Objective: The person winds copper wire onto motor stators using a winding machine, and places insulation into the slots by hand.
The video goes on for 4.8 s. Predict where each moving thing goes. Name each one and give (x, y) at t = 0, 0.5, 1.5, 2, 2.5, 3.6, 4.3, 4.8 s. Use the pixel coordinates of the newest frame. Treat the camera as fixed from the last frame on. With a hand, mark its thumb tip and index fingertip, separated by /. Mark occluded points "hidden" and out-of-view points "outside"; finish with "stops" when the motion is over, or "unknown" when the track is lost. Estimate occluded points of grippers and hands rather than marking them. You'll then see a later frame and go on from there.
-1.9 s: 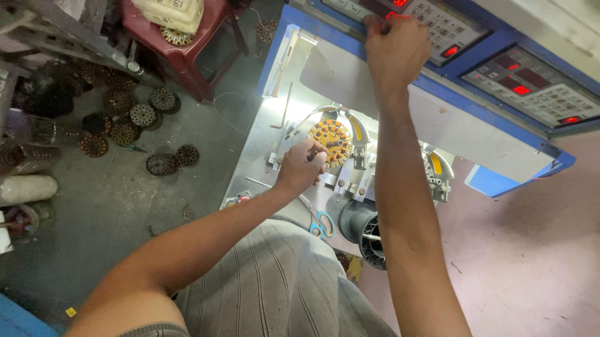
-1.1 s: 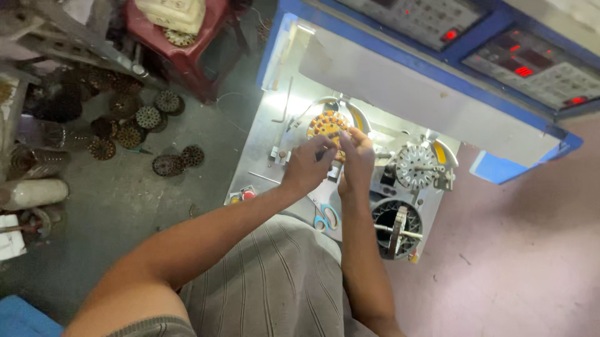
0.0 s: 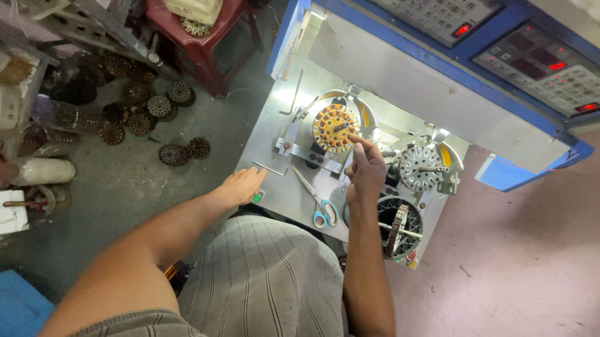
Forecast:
left hand: (256, 190)/(261, 177) (252, 193)/(257, 174) (252, 189)/(239, 181) (254, 191)/(241, 181) (287, 135)/(273, 136) (368, 68)/(365, 65) (260, 186)/(249, 176) (259, 197)/(259, 180)
right hand: (357, 146)/(354, 140) (353, 150)/(352, 141) (356, 153)/(354, 146) (353, 152)/(353, 145) (366, 138)/(367, 133) (368, 130)/(367, 130) (353, 135)/(351, 130) (346, 133)/(344, 130)

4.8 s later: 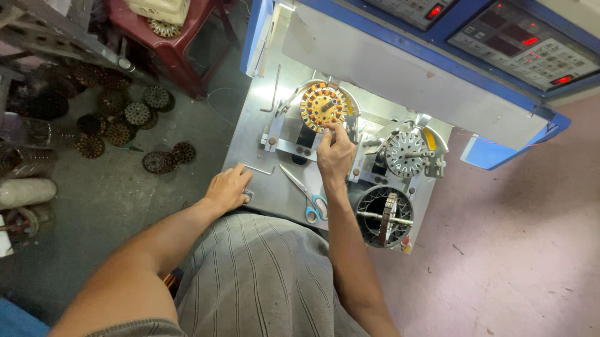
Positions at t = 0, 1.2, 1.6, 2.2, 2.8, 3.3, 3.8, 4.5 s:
left hand: (247, 200)/(246, 182) (327, 114)/(321, 110) (322, 123)/(323, 121) (328, 129)/(319, 130) (337, 118)/(323, 116) (335, 118)/(326, 118) (331, 119)/(323, 116) (322, 117)/(319, 107)
right hand: (328, 128)/(325, 125) (319, 130)/(319, 127) (331, 130)/(331, 128) (337, 128)/(338, 125) (332, 126)/(329, 126) (332, 126)/(331, 125) (328, 128)/(328, 125) (316, 187)/(319, 173)

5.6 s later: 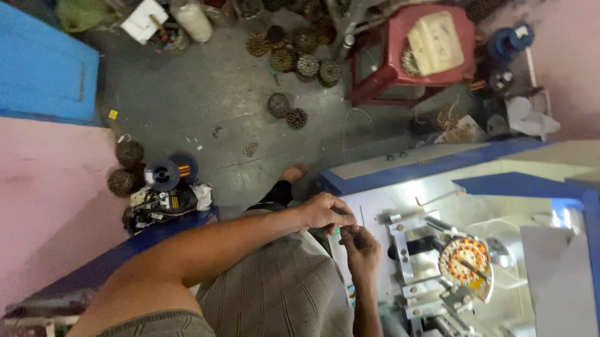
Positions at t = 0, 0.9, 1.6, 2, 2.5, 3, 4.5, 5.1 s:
left hand: (353, 220)/(353, 225) (367, 228)/(364, 229) (342, 272)/(338, 272) (353, 284)/(345, 285) (340, 291)/(345, 281) (348, 289)/(346, 287) (387, 309)/(383, 304) outside/(433, 329)
right hand: (345, 231)/(345, 233) (344, 240)/(344, 239) (351, 284)/(355, 282) (350, 288)/(353, 288) (344, 294)/(348, 292) (356, 301)/(361, 296) (391, 319)/(398, 318) outside

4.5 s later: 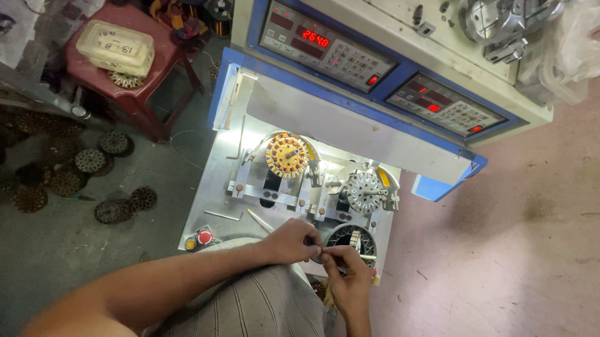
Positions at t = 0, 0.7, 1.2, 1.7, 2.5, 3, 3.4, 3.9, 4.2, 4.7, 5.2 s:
stator core with white slot insulation: (356, 243) (356, 243) (356, 243) (356, 243) (368, 259) (344, 246) (254, 257) (174, 213) (140, 142) (129, 101) (140, 95)
steel stator shaft: (364, 256) (364, 256) (364, 256) (372, 250) (367, 259) (330, 247) (247, 256) (117, 236) hidden hidden hidden
small cream plastic box marked 13-B: (116, 49) (116, 49) (116, 49) (116, 49) (116, 49) (116, 49) (116, 49) (116, 49) (116, 49) (141, 64) (155, 54)
left hand: (317, 252)/(315, 251) (352, 240)/(342, 230) (344, 241)/(342, 233) (347, 247)/(358, 226) (354, 268)/(356, 254) (333, 259)/(329, 253) (254, 265)/(253, 257) (126, 225)/(129, 240) (112, 204)/(120, 231) (101, 194)/(113, 222) (98, 210)/(114, 238)
right hand: (324, 256)/(326, 249) (397, 221)/(397, 220) unknown

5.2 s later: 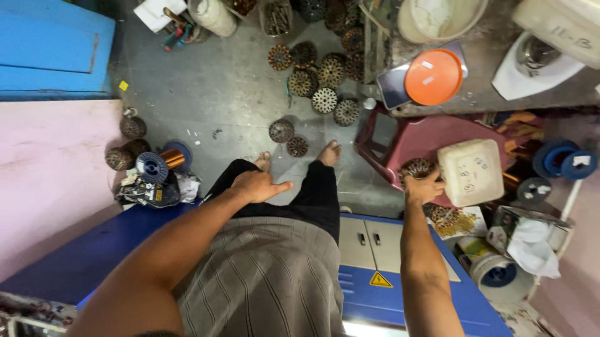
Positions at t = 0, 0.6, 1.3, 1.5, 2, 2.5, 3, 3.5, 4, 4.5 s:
stator core with white slot insulation: (417, 170) (443, 143) (453, 247) stops
steel stator shaft: hidden hidden (256, 163) (265, 156) (260, 147) (308, 209) outside outside outside outside
bare steel stator core: (324, 100) (324, 100) (324, 100) (383, 91) (371, 109) (315, 248) outside outside outside outside
small cream plastic box marked 13-B: (472, 172) (505, 143) hidden hidden hidden (493, 174) stops
left hand: (290, 187)/(265, 192) (275, 168)/(256, 178) (270, 168)/(253, 161) (274, 164)/(255, 152) (272, 151)/(257, 145) (316, 186)/(313, 215) outside outside outside (304, 286)/(307, 271)
right hand: (404, 172)/(443, 163) (428, 137)/(480, 149) (355, 118)/(367, 118) (365, 97)/(393, 88) (355, 105)/(387, 97) (332, 277)/(336, 234) outside outside outside outside

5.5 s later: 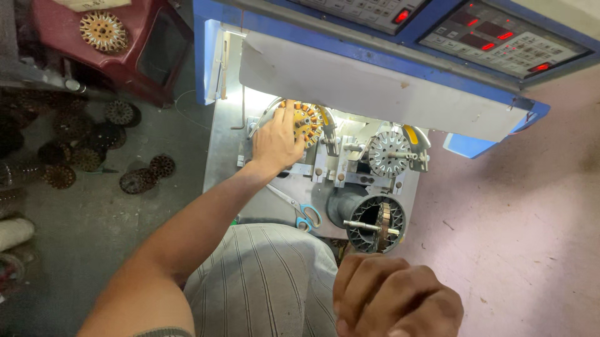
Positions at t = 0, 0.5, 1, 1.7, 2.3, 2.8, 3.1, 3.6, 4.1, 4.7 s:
large translucent plastic box marked 11-BS: hidden hidden hidden hidden hidden outside outside outside (53, 173) (23, 195)
left hand: (302, 136)/(289, 99) (303, 139)/(290, 100) (320, 200)/(319, 186) (360, 228)/(359, 216) (243, 233)/(240, 226) (195, 220)/(190, 215) (149, 199)/(142, 196) (78, 166)/(71, 162) outside outside
right hand: outside/(387, 309) outside (384, 261)/(383, 256) (429, 240)/(434, 234) (261, 233)/(259, 222) (116, 87)/(110, 73) outside outside (123, 47)/(104, 20) outside

